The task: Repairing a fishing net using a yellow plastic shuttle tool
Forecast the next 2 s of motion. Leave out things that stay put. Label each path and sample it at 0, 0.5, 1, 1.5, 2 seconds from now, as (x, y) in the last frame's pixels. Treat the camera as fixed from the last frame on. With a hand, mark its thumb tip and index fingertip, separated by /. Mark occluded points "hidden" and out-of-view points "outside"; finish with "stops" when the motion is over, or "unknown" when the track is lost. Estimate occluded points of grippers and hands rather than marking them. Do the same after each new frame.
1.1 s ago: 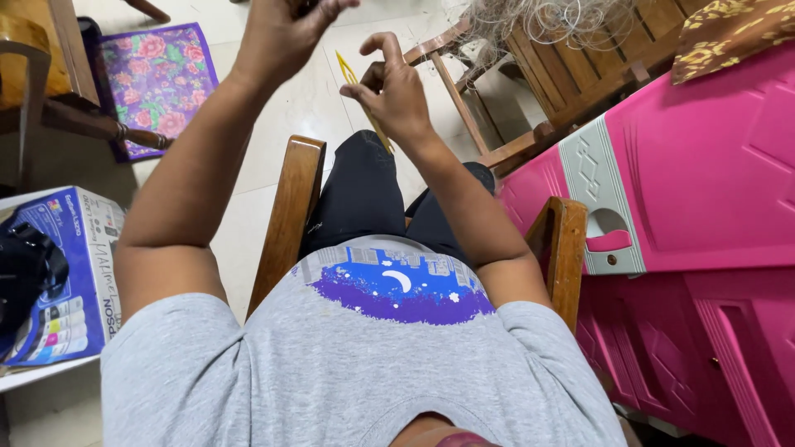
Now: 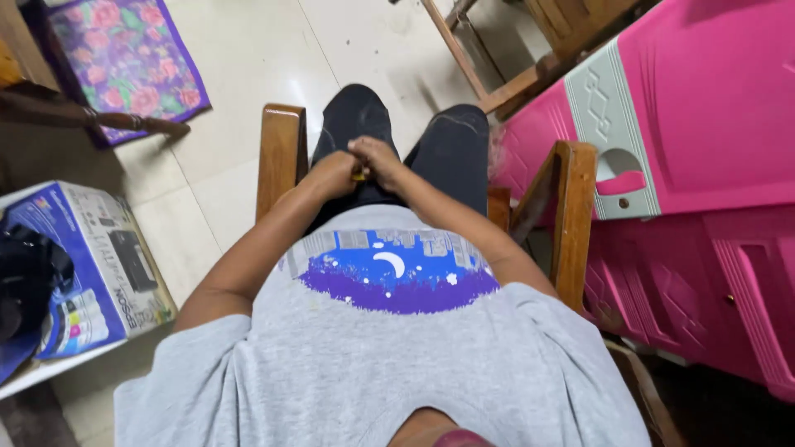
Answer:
yellow plastic netting shuttle: (359, 175) (359, 135) (352, 131) (384, 162) (398, 83)
clear nylon fishing net: (333, 147) (337, 124) (328, 134) (331, 154) (374, 118)
left hand: (359, 160)/(356, 158) (364, 143)/(367, 145) (359, 146)/(359, 139) (372, 165)/(371, 162) (365, 131)/(372, 126)
right hand: (349, 125)/(350, 129) (343, 141)/(349, 122) (393, 66)/(395, 71) (386, 167)/(380, 165) (394, 96)/(386, 84)

